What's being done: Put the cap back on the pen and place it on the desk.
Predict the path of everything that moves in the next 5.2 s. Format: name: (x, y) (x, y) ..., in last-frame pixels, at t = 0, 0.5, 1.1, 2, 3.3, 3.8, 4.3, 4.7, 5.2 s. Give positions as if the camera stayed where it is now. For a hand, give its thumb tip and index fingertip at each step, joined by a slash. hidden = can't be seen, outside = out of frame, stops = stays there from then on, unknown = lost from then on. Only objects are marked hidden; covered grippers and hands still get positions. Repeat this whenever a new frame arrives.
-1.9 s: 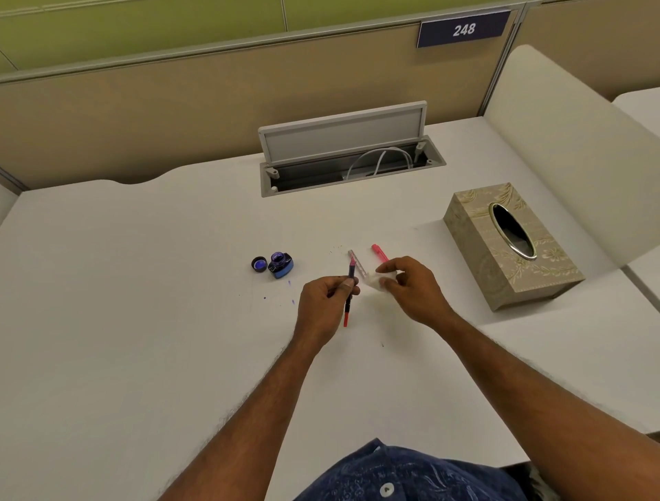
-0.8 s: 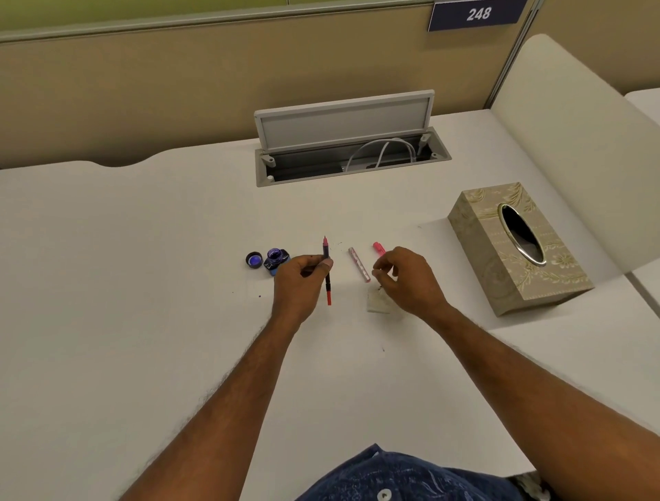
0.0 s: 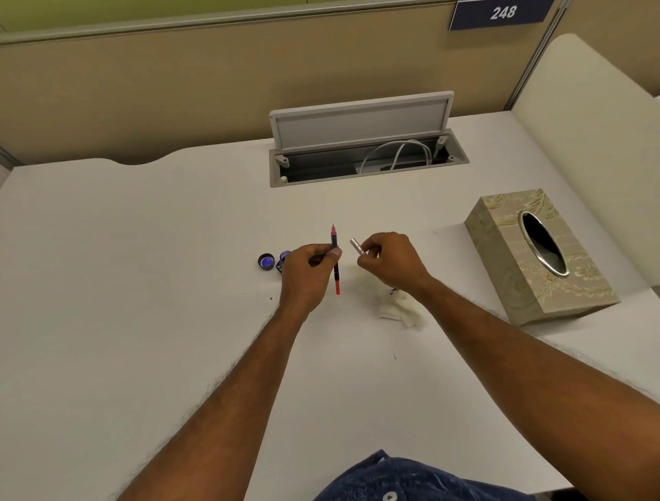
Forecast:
fountain pen nib section with ink converter: (336, 260) (330, 247) (333, 246) (348, 271) (347, 272) (352, 269) (349, 264) (350, 264) (346, 258)
translucent pink pen barrel: (360, 249) (363, 289) (360, 295) (386, 358) (410, 381) (381, 337) (378, 319) (369, 281) (360, 270)
left hand: (335, 247)/(330, 245) (327, 234)/(320, 232) (329, 235)/(323, 232) (344, 259)/(340, 256) (344, 261)/(338, 257) (347, 257)/(340, 252) (345, 253)/(338, 248) (346, 258)/(349, 259) (340, 252)/(346, 250)
right hand: (363, 258)/(361, 254) (366, 295)/(366, 292) (360, 302)/(360, 297) (367, 289)/(367, 295) (389, 372)/(403, 368) (365, 322)/(374, 323) (361, 302)/(368, 304) (359, 283)/(361, 279) (360, 267)/(353, 274)

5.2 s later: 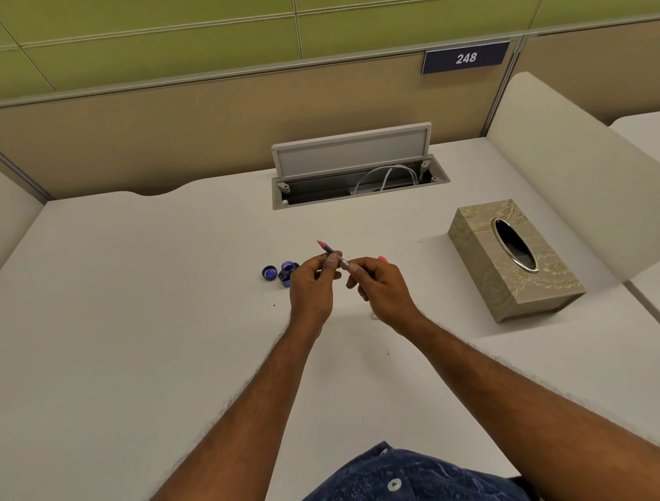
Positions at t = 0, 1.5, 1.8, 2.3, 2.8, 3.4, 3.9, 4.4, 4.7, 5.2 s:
fountain pen nib section with ink converter: (338, 258) (335, 258) (335, 258) (335, 257) (339, 259) (341, 272) (344, 280) (345, 269) stops
translucent pink pen barrel: (350, 268) (350, 270) (348, 267) (348, 273) (349, 270) (347, 287) (348, 303) (351, 290) (352, 283) (352, 283)
left hand: (332, 253)/(338, 253) (327, 253)/(334, 253) (328, 253)/(336, 254) (329, 251)/(335, 255) (335, 254)/(341, 259) (342, 266)/(344, 268) (348, 271)/(345, 280) (333, 269)/(330, 274) stops
right hand: (350, 265)/(344, 272) (355, 263)/(344, 283) (350, 266)/(347, 279) (354, 262)/(341, 282) (350, 270)/(348, 281) (343, 283)/(342, 284) (341, 288)/(348, 292) (346, 278)/(351, 279) (348, 272)/(354, 275) (346, 274)/(356, 275)

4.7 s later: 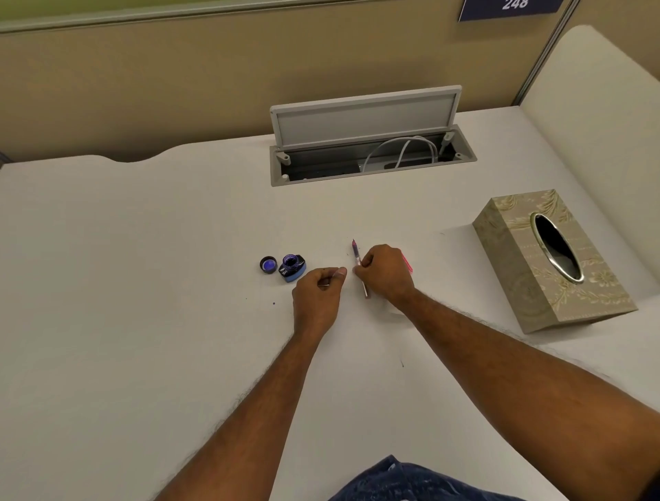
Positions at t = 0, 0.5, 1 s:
left hand: (340, 268)/(335, 270) (339, 270)/(334, 273) (348, 291)/(336, 276)
right hand: (359, 268)/(365, 270) (356, 270)/(367, 271) (373, 269)/(382, 264)

